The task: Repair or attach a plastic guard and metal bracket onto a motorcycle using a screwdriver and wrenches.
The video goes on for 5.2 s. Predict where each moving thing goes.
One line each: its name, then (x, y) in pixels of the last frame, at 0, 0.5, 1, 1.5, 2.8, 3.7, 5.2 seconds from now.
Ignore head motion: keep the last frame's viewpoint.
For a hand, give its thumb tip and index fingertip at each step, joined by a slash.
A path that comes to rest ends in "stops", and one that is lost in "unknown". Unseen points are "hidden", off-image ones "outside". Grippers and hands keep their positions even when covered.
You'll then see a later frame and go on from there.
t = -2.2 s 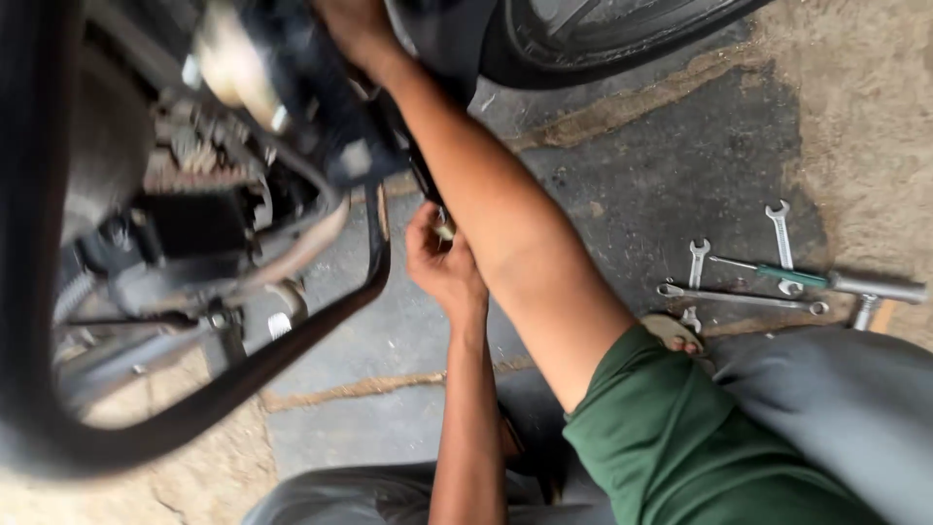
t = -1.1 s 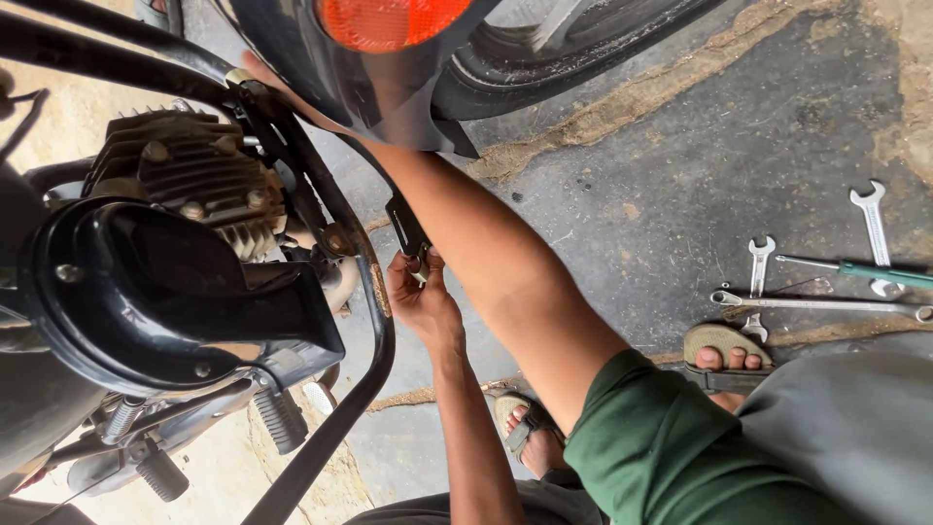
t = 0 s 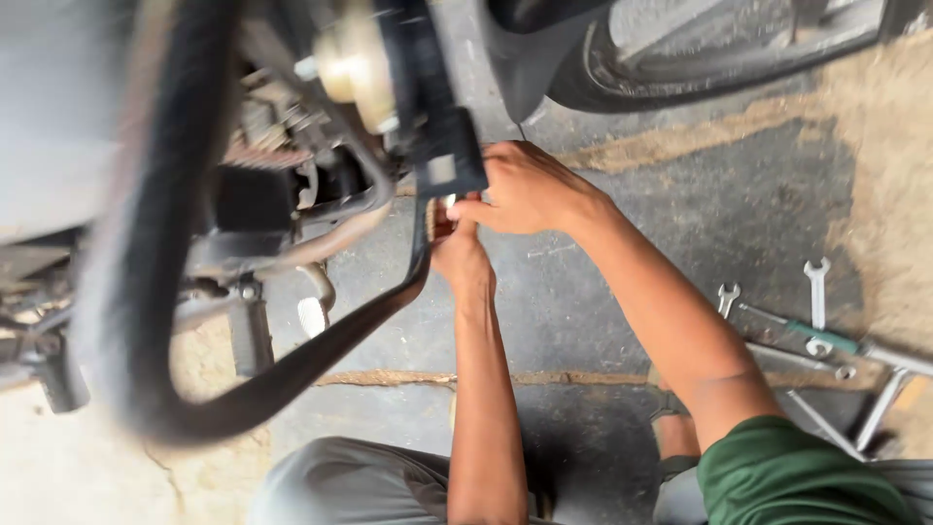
black plastic guard: (445, 143) (435, 127) (421, 135) (419, 140) (463, 157) (454, 155) (446, 171)
brass-coloured metal clamp: (446, 209) (427, 187) (427, 175) (451, 161) (489, 153) hidden hidden
left hand: (470, 199)/(456, 193) (457, 195)/(450, 181) (462, 200)/(443, 183) (471, 185)/(461, 179) (460, 161)/(491, 156) (470, 151)/(484, 155) (451, 155)/(479, 155)
right hand: (465, 214)/(463, 194) (450, 183)/(448, 180) (434, 166)/(434, 156) (448, 141)/(448, 138) (495, 138)/(508, 147) (472, 144)/(487, 147) (468, 143)/(472, 150)

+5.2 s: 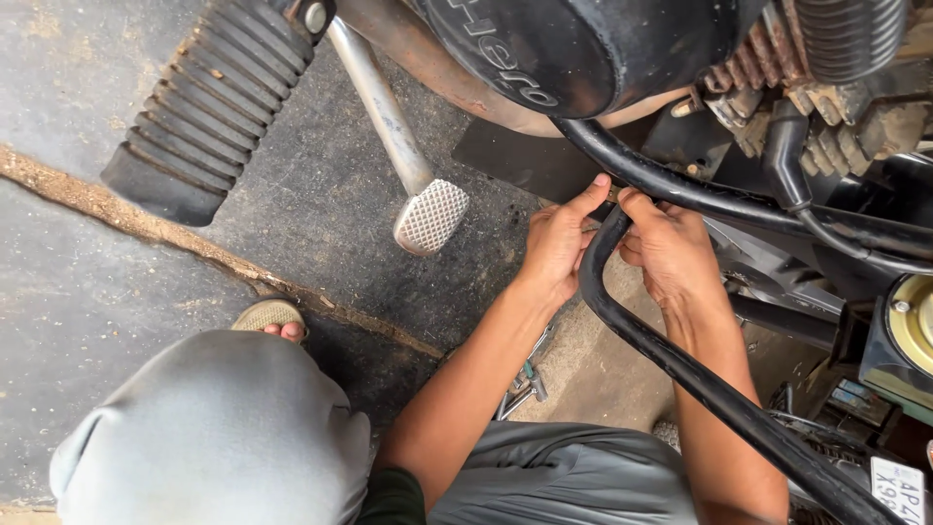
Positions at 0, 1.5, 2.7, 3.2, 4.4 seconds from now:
black plastic guard: (554, 160) (557, 152) (538, 147) (537, 148) (553, 146)
left hand: (602, 180)/(607, 201) (578, 183)/(573, 160) (605, 191)/(614, 174) (603, 189)/(616, 168) (601, 201)/(613, 170)
right hand: (622, 191)/(625, 205) (625, 188)/(621, 196) (624, 177)/(616, 188) stops

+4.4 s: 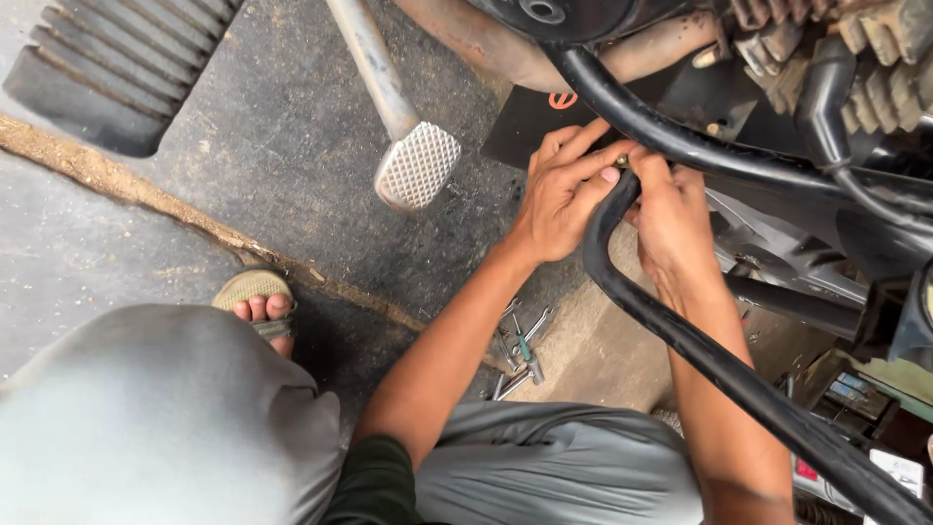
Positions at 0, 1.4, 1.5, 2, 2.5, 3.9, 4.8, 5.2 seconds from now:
black plastic guard: (561, 117) (574, 119) (584, 121) (551, 129) (585, 148) (621, 126) (609, 127) (601, 122)
brass-coloured metal clamp: (622, 162) (612, 155) (606, 149) (566, 106) hidden (590, 164) (582, 165) (573, 158)
green-handled screwdriver: (522, 344) (522, 344) (522, 344) (522, 344) (522, 344) (626, 229) stops
left hand: (610, 176)/(625, 144) (575, 158)/(584, 149) (569, 155)/(579, 145) (510, 154)/(517, 160) (597, 147)/(589, 128) (573, 176)/(579, 167) (569, 174)/(577, 157) (558, 169)/(566, 157)
right hand: (640, 154)/(624, 159) (643, 193)/(594, 204) (617, 219)/(593, 215) (595, 320)/(592, 314) (522, 370)/(525, 363) (623, 244)/(646, 236) (629, 252)/(644, 241) (629, 250)/(643, 240)

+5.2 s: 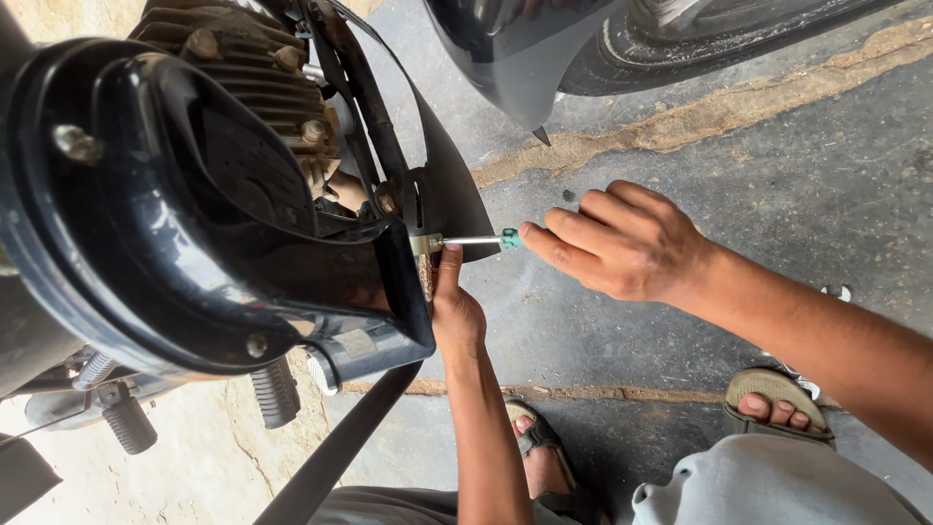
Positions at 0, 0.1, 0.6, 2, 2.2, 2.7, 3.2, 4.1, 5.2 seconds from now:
black plastic guard: (446, 179) (446, 182) (454, 164) (470, 159) (474, 156) (476, 164) (475, 167) (483, 175) (461, 182)
green-handled screwdriver: (518, 238) (514, 242) (511, 238) (510, 238) (510, 229) (507, 235) (502, 245) stops
left hand: (452, 244)/(441, 236) (451, 245)/(440, 236) (455, 245)/(426, 213) (432, 256)/(426, 221) (430, 256)/(424, 225) (432, 247)/(425, 223) (426, 251)/(423, 223) (431, 263)/(427, 226) (423, 254)/(421, 222)
right hand: (544, 245)/(527, 231) (537, 249)/(522, 233) (521, 240)/(533, 246) (500, 233)/(527, 241) (519, 239)/(526, 224) (514, 243)/(536, 255) (502, 231)/(535, 250) (512, 245)/(527, 255) (497, 231)/(518, 238)

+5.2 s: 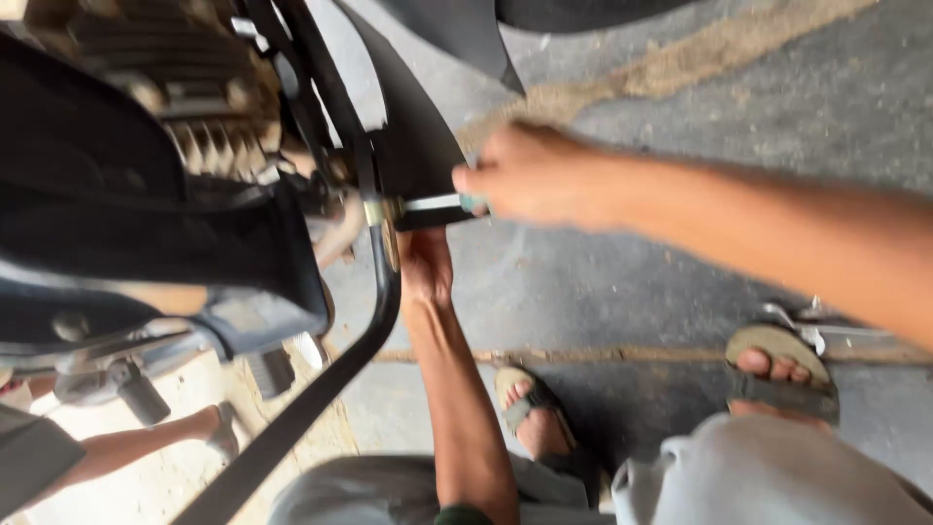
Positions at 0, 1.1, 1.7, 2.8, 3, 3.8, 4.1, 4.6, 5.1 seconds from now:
black plastic guard: (414, 139) (424, 115) (430, 125) (418, 150) (418, 150) hidden hidden hidden hidden
green-handled screwdriver: (471, 200) (476, 196) (478, 201) outside hidden hidden hidden hidden hidden
left hand: (398, 218)/(397, 185) (405, 204)/(395, 176) (403, 213)/(396, 174) (547, 327)/(559, 356) (561, 439)/(567, 476) outside unknown
right hand: (463, 189)/(487, 195) (467, 195)/(483, 207) (473, 207)/(491, 206) outside unknown

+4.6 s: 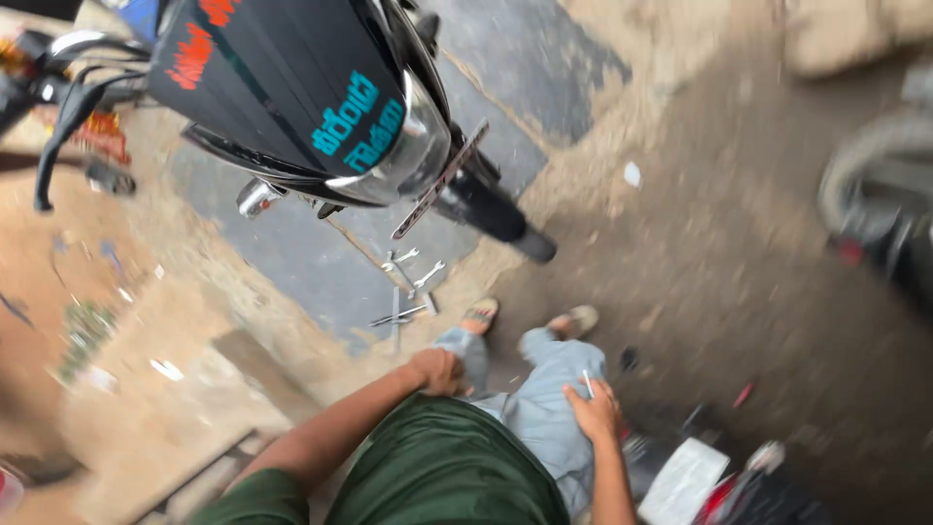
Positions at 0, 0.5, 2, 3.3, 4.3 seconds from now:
black plastic guard: hidden hidden hidden (367, 93) (380, 111)
green-handled screwdriver: (590, 389) (686, 276) (398, 101) (388, 86) (377, 68)
left hand: (470, 387)/(456, 375) (628, 268)/(612, 293) (378, 97)/(381, 96) (363, 85)/(367, 83) (373, 93)/(380, 90)
right hand: (565, 389)/(581, 378) (687, 280)/(695, 279) (371, 100)/(381, 107) (377, 92)/(378, 89) (373, 77)/(367, 82)

